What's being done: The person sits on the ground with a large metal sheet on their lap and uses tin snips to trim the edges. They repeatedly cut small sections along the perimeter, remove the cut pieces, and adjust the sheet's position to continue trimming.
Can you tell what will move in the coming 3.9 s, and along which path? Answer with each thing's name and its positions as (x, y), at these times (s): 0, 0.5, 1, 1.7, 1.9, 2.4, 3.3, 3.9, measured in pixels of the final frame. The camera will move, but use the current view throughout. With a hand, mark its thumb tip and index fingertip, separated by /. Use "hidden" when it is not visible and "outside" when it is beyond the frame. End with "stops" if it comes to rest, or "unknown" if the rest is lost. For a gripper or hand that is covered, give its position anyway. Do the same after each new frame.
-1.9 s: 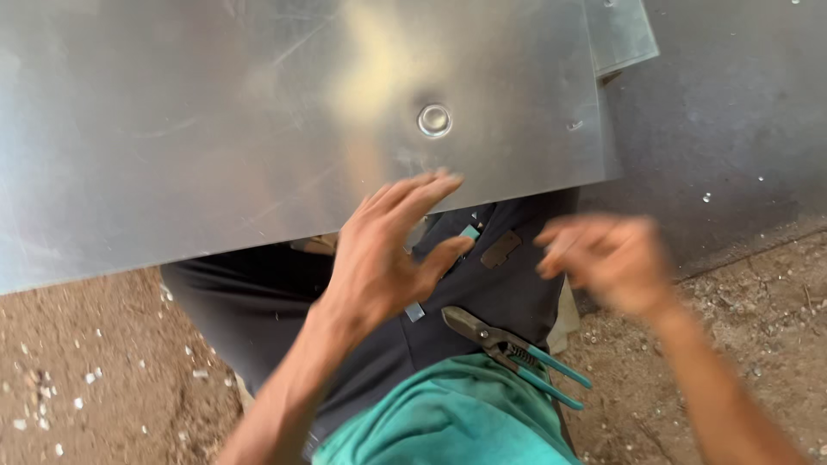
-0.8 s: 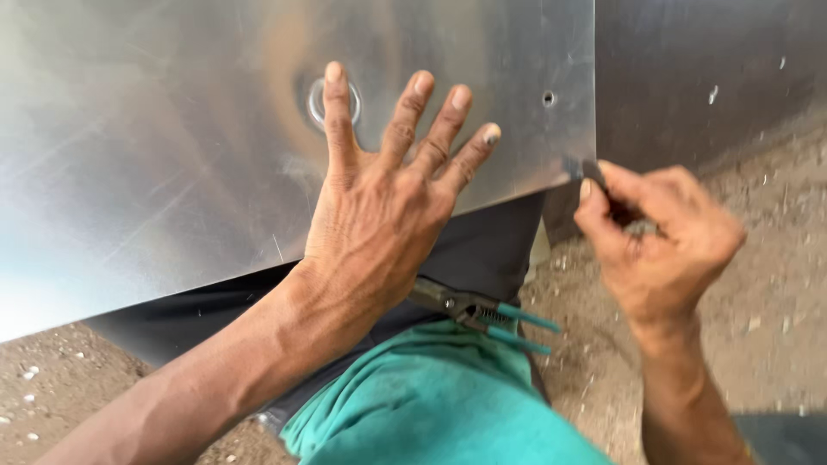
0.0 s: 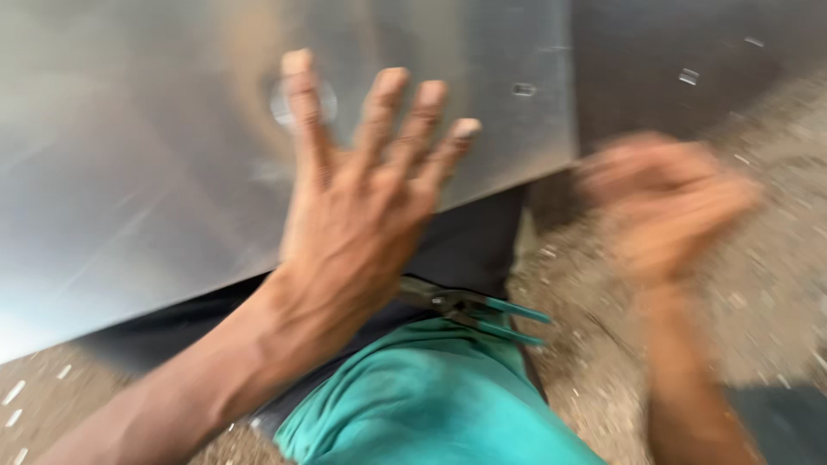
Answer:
large metal sheet: (271, 136) (262, 144) (263, 140) (244, 163) (211, 178) (134, 300) (166, 297) (262, 173)
tin snips with teal handles: (465, 307) (465, 307) (465, 307) (465, 307) (465, 307) (495, 283) (411, 259) (486, 243)
small dark notched marking gauge: (572, 164) (580, 179) (549, 178) hidden hidden hidden hidden hidden
left hand: (405, 183)/(488, 98) (377, 180)/(449, 130) (386, 185)/(457, 129) (415, 207)/(460, 150) (426, 215)/(428, 182) (104, 401)/(114, 384) (189, 374)/(205, 362) (412, 195)/(425, 176)
right hand: (620, 123)/(628, 117) (573, 196)/(578, 155) (518, 188)/(531, 172) (519, 231)/(522, 212) (496, 317)/(502, 259) (511, 317)/(505, 305) (484, 300)/(464, 284) (479, 332)/(445, 285)

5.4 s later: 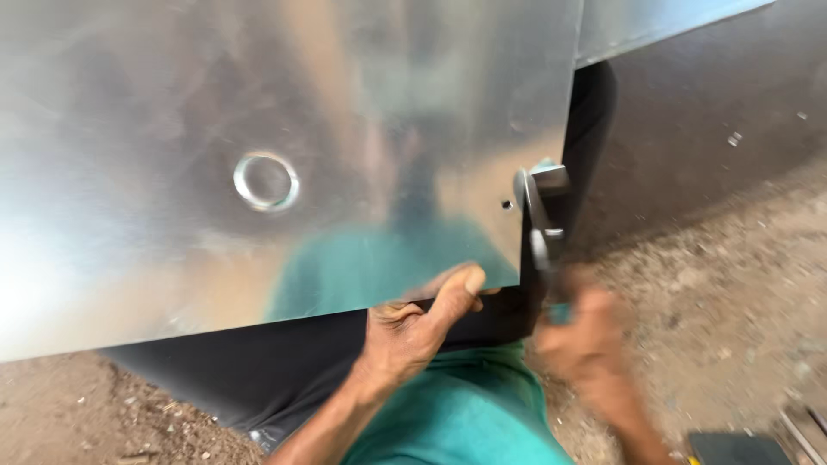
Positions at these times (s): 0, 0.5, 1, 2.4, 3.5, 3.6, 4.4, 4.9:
large metal sheet: (284, 155) (252, 132) (291, 131) (135, 231) (141, 241) (171, 235) (275, 173) (242, 172)
tin snips with teal handles: (543, 245) (546, 274) (576, 269) (293, 373) (332, 337) (393, 322) (503, 261) (457, 287)
left hand: (469, 279)/(469, 266) (479, 196)/(481, 184) (482, 205)/(484, 193) (235, 347)/(212, 312) (210, 355)/(196, 330) (221, 336)/(228, 315) (440, 212)/(438, 194) (307, 210)/(345, 211)
right hand: (531, 286)/(538, 273) (536, 329)/(531, 322) (535, 354)/(509, 303) (440, 376)/(404, 328) (446, 328)/(448, 317) (486, 338)/(481, 333) (493, 321)/(480, 314) (516, 339)/(490, 313)

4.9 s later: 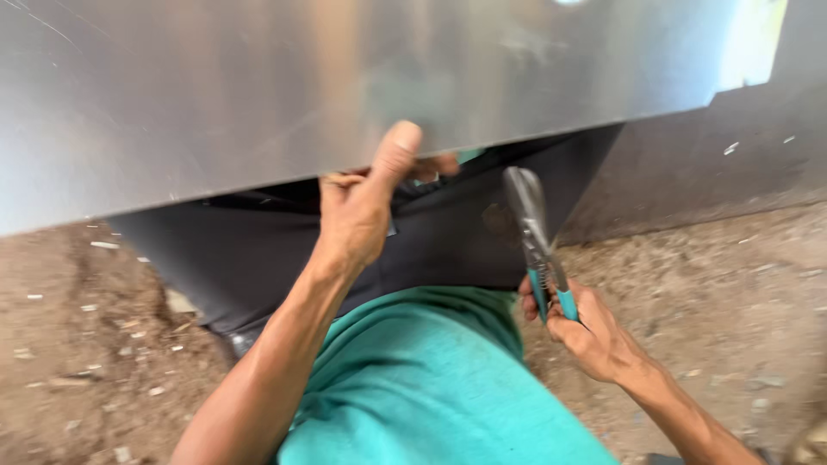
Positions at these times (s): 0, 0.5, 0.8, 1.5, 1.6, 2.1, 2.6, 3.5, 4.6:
large metal sheet: (349, 84) (366, 87) (356, 81) (342, 84) (318, 94) (312, 76) (229, 95) (155, 179) (192, 139)
tin snips with teal handles: (539, 248) (591, 203) (593, 203) (596, 188) (634, 171) (532, 242) (518, 242) (359, 230) (518, 167)
left hand: (407, 138)/(435, 152) (450, 137)/(488, 136) (508, 124)/(522, 110) (575, 111)/(573, 97) (550, 81)/(550, 71) (570, 91)/(596, 99) (62, 241)/(65, 210) (214, 218)/(258, 190) (412, 124)/(438, 117)
right hand: (557, 322)/(530, 294) (631, 279)/(619, 272) (584, 296)/(563, 266) (554, 269)/(557, 261) (645, 226)/(651, 240) (532, 298)/(527, 290) (520, 301)/(516, 296) (480, 275)/(451, 252) (559, 228)/(574, 217)

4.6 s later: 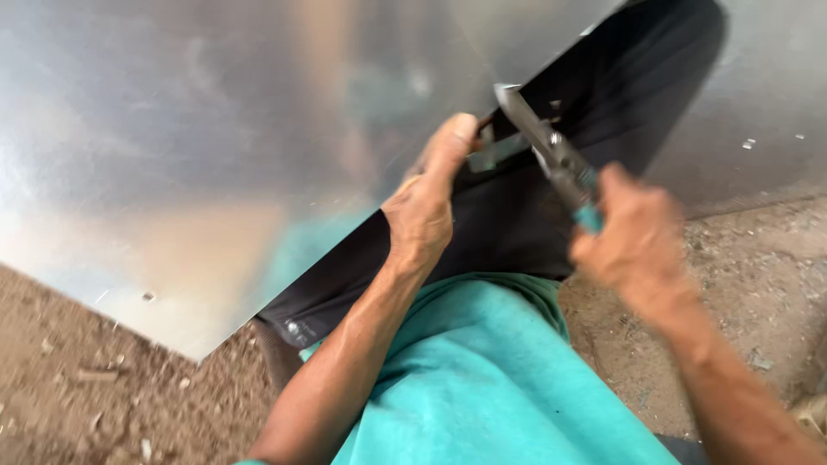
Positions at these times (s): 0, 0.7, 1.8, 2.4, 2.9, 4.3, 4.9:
large metal sheet: (246, 136) (248, 94) (299, 100) (301, 84) (302, 85) (373, 84) (418, 83)
tin snips with teal handles: (553, 158) (507, 299) (507, 299) (507, 299) (507, 299) (524, 292) (567, 231)
small dark notched marking gauge: (527, 220) (527, 220) (544, 195) (557, 142) (572, 85) (488, 206) (488, 206)
left hand: (459, 119)/(475, 114) (101, 217)/(87, 228) (412, 188)/(418, 196) (439, 179)/(441, 212) (447, 183)/(455, 192) (503, 158)/(502, 156) (555, 156)/(559, 155)
right hand: (579, 216)/(592, 206) (554, 138)/(546, 126) (543, 193)/(543, 176) (550, 90)/(545, 76) (592, 102)/(573, 94) (549, 330)/(542, 305) (567, 308)/(543, 282)

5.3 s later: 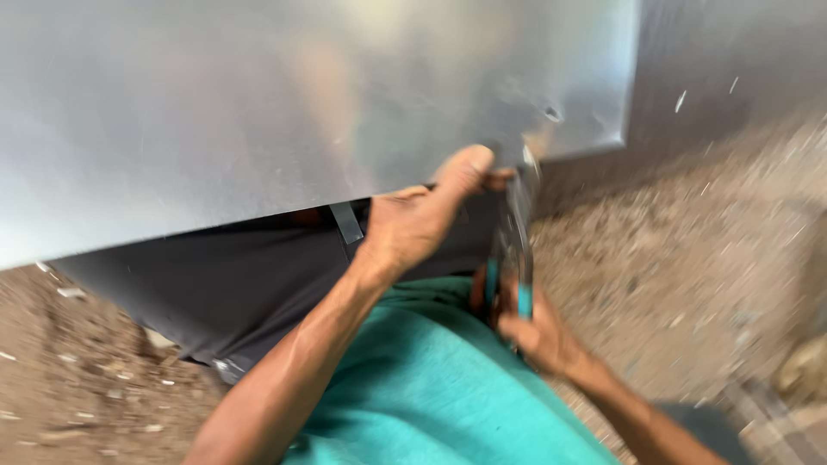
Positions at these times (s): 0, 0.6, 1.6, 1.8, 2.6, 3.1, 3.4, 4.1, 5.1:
large metal sheet: (297, 103) (22, 158) (64, 169) (66, 165) (46, 145) outside outside outside (256, 73)
tin snips with teal handles: (514, 243) (296, 289) (254, 284) (236, 276) (397, 255) (200, 303) (100, 324) (229, 271) (479, 173)
small rectangular metal offcut: hidden hidden (162, 295) (173, 282) (148, 262) hidden hidden hidden hidden
left hand: (484, 162)/(495, 161) (127, 313)/(130, 302) (159, 305)/(183, 307) (181, 302)/(201, 308) (152, 283)/(161, 264) outside/(18, 380) outside (36, 312)/(71, 302) (436, 122)/(445, 108)
right hand: (501, 323)/(488, 307) (409, 320)/(378, 284) (357, 298)/(365, 287) (357, 298)/(356, 282) (468, 275)/(466, 271) (346, 278)/(306, 261) (264, 279)/(246, 264) (355, 286)/(336, 284) (461, 254)/(443, 247)

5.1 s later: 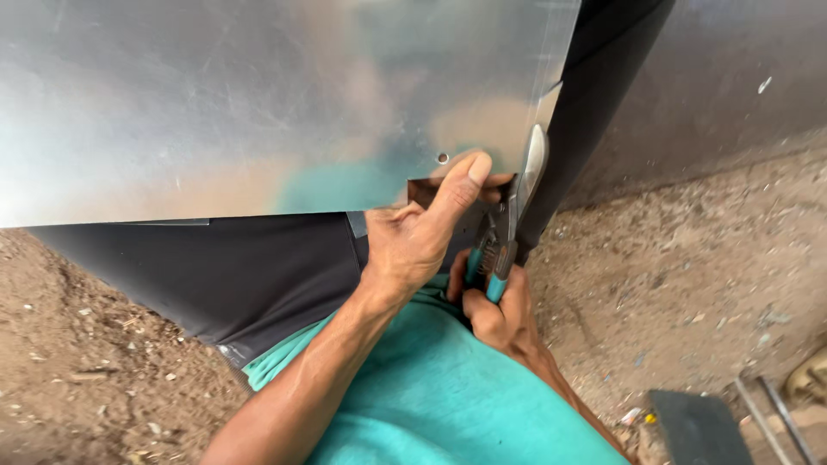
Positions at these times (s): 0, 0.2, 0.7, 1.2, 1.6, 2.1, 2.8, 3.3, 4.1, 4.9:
large metal sheet: (284, 106) (229, 125) outside outside outside outside outside (4, 264) outside outside
tin snips with teal handles: (508, 220) (483, 204) (368, 236) (263, 198) (263, 170) (238, 241) (262, 188) (252, 254) (228, 277) (349, 284)
left hand: (472, 172)/(482, 155) (430, 178)/(442, 162) (31, 333)/outside (2, 328)/(38, 293) (2, 316)/(45, 283) (14, 308)/(36, 282) outside/(20, 313) (21, 326)/(49, 313) (36, 341)/(44, 321) outside/(32, 290)
right hand: (478, 297)/(460, 285) (446, 290)/(431, 274) (393, 294)/(393, 289) (331, 255)/(307, 234) (327, 210)/(330, 201) (294, 343)/(279, 329) (327, 228)/(332, 221) (307, 359)/(290, 338) (277, 339)/(271, 331) (360, 207)/(349, 205)

